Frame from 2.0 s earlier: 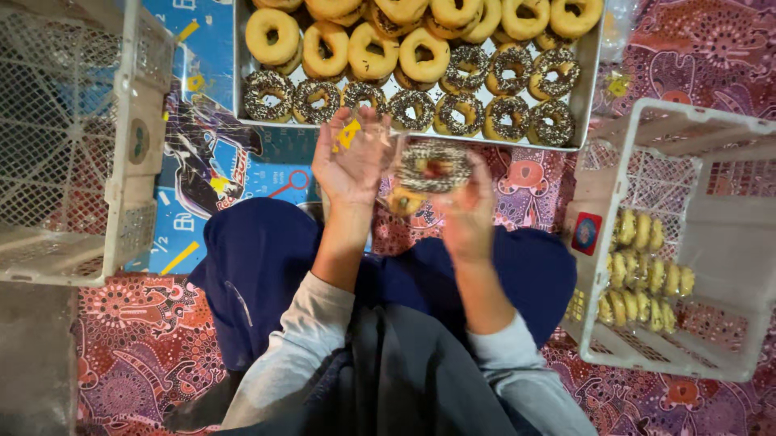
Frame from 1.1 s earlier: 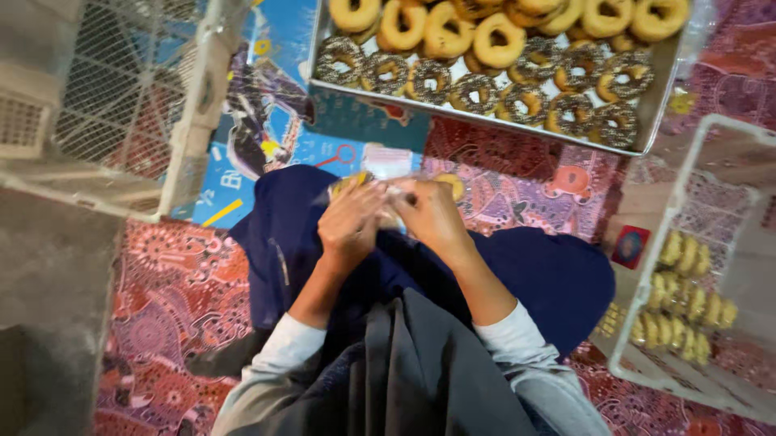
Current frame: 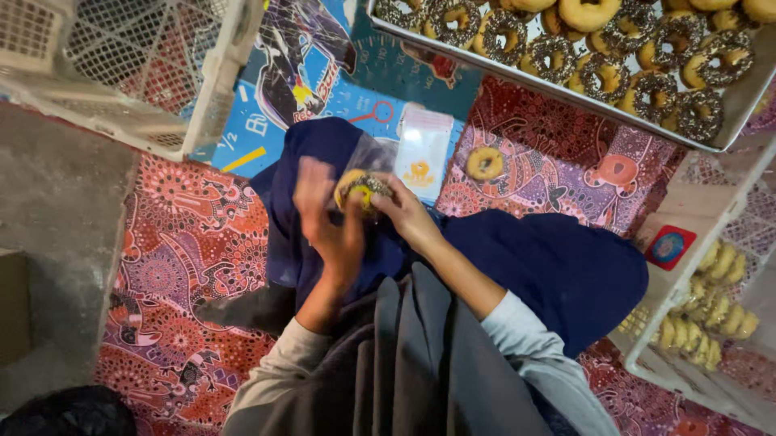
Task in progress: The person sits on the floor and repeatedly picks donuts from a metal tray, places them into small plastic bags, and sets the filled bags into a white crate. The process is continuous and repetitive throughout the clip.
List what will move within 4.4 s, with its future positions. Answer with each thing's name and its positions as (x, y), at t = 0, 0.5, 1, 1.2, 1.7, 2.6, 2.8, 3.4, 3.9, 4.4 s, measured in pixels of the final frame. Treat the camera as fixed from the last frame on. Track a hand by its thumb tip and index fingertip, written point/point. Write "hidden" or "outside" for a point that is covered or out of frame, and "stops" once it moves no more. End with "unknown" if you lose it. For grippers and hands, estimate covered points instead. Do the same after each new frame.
chocolate sprinkle donut: (363, 191) (373, 188) (381, 182) (389, 172) (365, 188) (502, 163) stops
small clear plastic bag: (366, 177) (373, 185) (379, 180) (382, 169) (363, 192) (504, 164) stops
chocolate sprinkle donut: hidden hidden hidden hidden hidden outside outside outside (518, 94) (452, 114)
small clear plastic bag: hidden hidden hidden hidden hidden (439, 144) (446, 114) (445, 54) (436, 51) (442, 73)
left hand: (348, 192)/(328, 175) (331, 183)/(336, 184) (359, 192)/(360, 189) (350, 179)/(353, 176) (343, 208)/(341, 209) (438, 126)/(438, 89) (444, 94)/(437, 73) (407, 32)/(406, 27) (378, 32)/(405, 15) (382, 55)/outside
right hand: (373, 205)/(371, 183) (386, 169)/(381, 179) (387, 160)/(388, 171) (387, 141)/(389, 158) (383, 199)/(394, 204) (454, 130)/(455, 120) (473, 136)/(479, 105) outside (506, 125)/(543, 66) (439, 133)/(477, 82)

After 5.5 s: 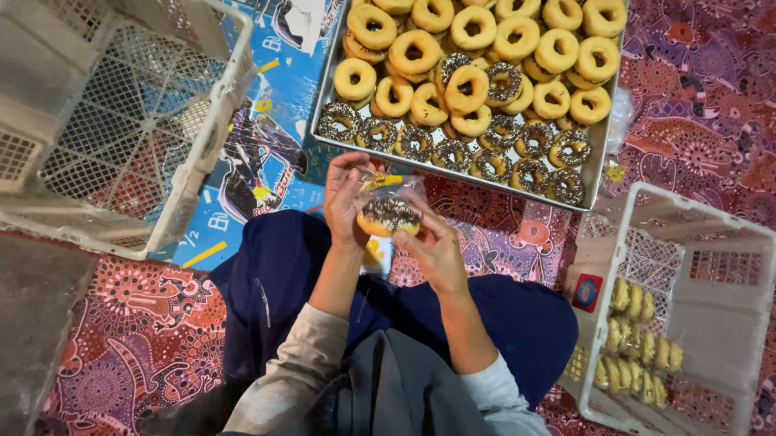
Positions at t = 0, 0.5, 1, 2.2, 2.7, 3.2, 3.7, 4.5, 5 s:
chocolate sprinkle donut: (389, 217) (426, 240) (447, 260) (323, 266) (315, 277) (309, 286) (306, 254) (324, 260) (325, 265)
small clear plastic bag: (389, 196) (385, 182) (386, 202) (329, 261) (305, 278) (298, 284) (310, 261) (323, 263) (325, 266)
left hand: (357, 173)/(357, 157) (350, 169)/(340, 155) (353, 179)/(342, 159) (306, 264)/(314, 259) (305, 274)/(308, 264) (265, 270)/(265, 257) (283, 270)/(280, 256) (304, 271)/(304, 264) (306, 266)/(303, 269)
right hand: (396, 236)/(401, 203) (442, 261)/(438, 220) (469, 257)/(440, 231) (346, 263)/(344, 259) (313, 264)/(297, 245) (320, 282)/(311, 270) (325, 251)/(324, 257) (341, 261)/(343, 266) (337, 262)/(335, 265)

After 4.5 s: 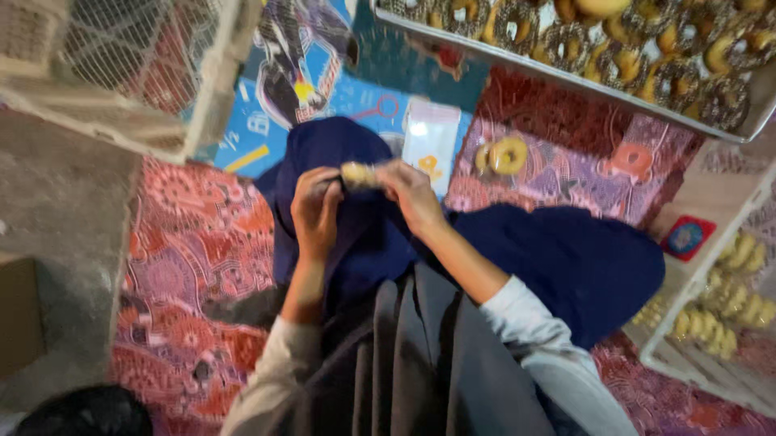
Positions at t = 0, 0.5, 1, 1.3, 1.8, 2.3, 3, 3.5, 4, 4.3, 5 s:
bagged donut: (484, 159) (484, 159) (484, 159) (498, 159) (517, 159) (710, 207) hidden hidden hidden hidden hidden
chocolate sprinkle donut: (507, 155) (507, 155) (507, 155) (507, 155) (520, 155) (710, 205) hidden hidden hidden hidden hidden
small clear plastic bag: (507, 155) (507, 155) (507, 155) (507, 155) (518, 155) (708, 204) hidden hidden hidden hidden hidden
chocolate sprinkle donut: (359, 176) (359, 184) (351, 194) (456, 168) (503, 153) (675, 201) hidden hidden hidden hidden hidden
small clear plastic bag: (359, 176) (360, 181) (353, 195) (454, 168) (503, 153) (677, 199) hidden hidden hidden hidden hidden
small clear plastic bag: hidden hidden hidden hidden hidden hidden (447, 150) (470, 155) (523, 156) (533, 153) (603, 137)
left hand: (336, 186)/(336, 176) (337, 181)/(334, 185) (335, 213)/(333, 220) (425, 176)/(421, 174) (514, 154)/(509, 137) (595, 185)/(600, 156) (443, 136)/(445, 130) (471, 138)/(473, 133) (533, 142)/(536, 139) (539, 157)/(550, 149) (575, 122)/(585, 112)
right hand: (381, 173)/(382, 179) (376, 175)/(373, 178) (385, 201)/(383, 206) (468, 162)/(466, 158) (508, 164)/(523, 164) (689, 203)/(682, 190) outside (726, 294)/(726, 294) (715, 319)/(720, 325) (700, 262)/(709, 245) (614, 165)/(631, 143)

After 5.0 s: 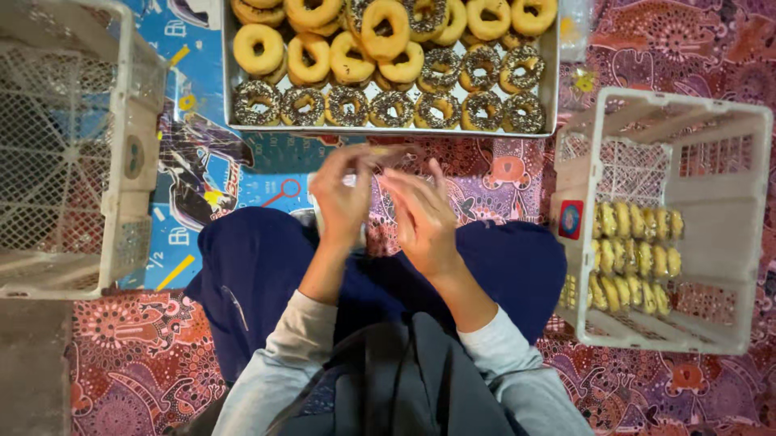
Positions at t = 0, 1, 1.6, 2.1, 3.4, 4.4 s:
chocolate sprinkle donut: (384, 29) (382, 23) (310, 122) (262, 199) (264, 281) (306, 243)
small clear plastic bag: (378, 163) (271, 98) (294, 110) (251, 197) (257, 268) (308, 242)
left hand: (365, 158)/(365, 150) (222, 92)/(246, 88) (260, 112)/(303, 81) (273, 220)/(261, 217) (205, 278)/(234, 262) (289, 257)/(287, 263)
right hand: (391, 180)/(382, 162) (362, 41)/(395, 7) (300, 148)/(307, 108) (288, 207)/(277, 182) (280, 257)/(270, 252) (326, 236)/(332, 225)

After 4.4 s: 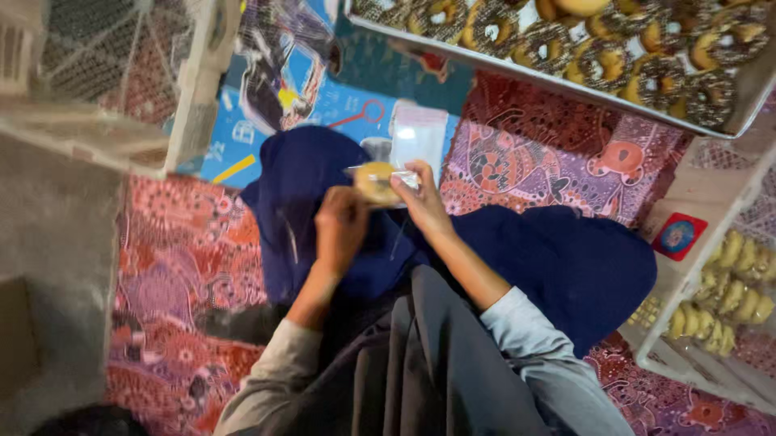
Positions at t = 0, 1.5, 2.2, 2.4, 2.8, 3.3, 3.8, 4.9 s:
chocolate sprinkle donut: (377, 183) (471, 170) stops
small clear plastic bag: (380, 183) (471, 170) stops
chocolate sprinkle donut: outside outside (476, 68) (458, 53) (395, 142) (313, 246) (319, 228) (363, 193)
small clear plastic bag: hidden (450, 55) (434, 54) (435, 35) (383, 126) (322, 228) (323, 213) (363, 193)
left hand: (360, 196)/(357, 203) (415, 42)/(401, 33) (360, 31)/(401, 1) (403, 47)/(444, 12) (400, 167)/(388, 146) (293, 225)/(302, 220) (310, 224)/(316, 217) (348, 209)/(344, 213)
right hand: (399, 180)/(407, 169) (546, 12)/outside (452, 115)/(488, 56) (438, 95)/(488, 29) (424, 158)/(416, 115) (316, 244)/(315, 236) (351, 167)/(343, 144) (387, 194)/(394, 185)

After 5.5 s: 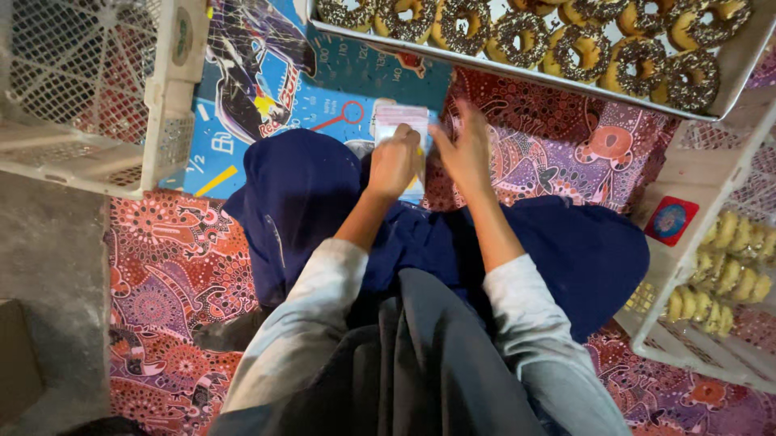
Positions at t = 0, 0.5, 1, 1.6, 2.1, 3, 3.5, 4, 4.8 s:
chocolate sprinkle donut: (416, 169) (470, 160) stops
small clear plastic bag: (416, 169) (470, 160) stops
chocolate sprinkle donut: outside outside outside (407, 76) (361, 96) (345, 136) (311, 233) (294, 228) (319, 214)
small clear plastic bag: (401, 136) (408, 132) (377, 63) (335, 42) (333, 64) (335, 123) (321, 204) (305, 205) (324, 200)
left hand: (415, 151)/(413, 147) (405, 114)/(406, 96) (344, 23)/(331, 8) (275, 38)/(308, 7) (270, 52)/outside (379, 180)/(364, 146) (298, 201)/(309, 194) (273, 211)/(272, 192) (291, 216)/(296, 221)
right hand: (435, 128)/(462, 102) (424, 146)/(420, 125) (459, 21)/(469, 21) (417, 113)/(435, 53) (374, 132)/(395, 81) (373, 150)/(367, 110) (324, 217)/(339, 218) (358, 172)/(354, 140) (353, 199)/(356, 207)

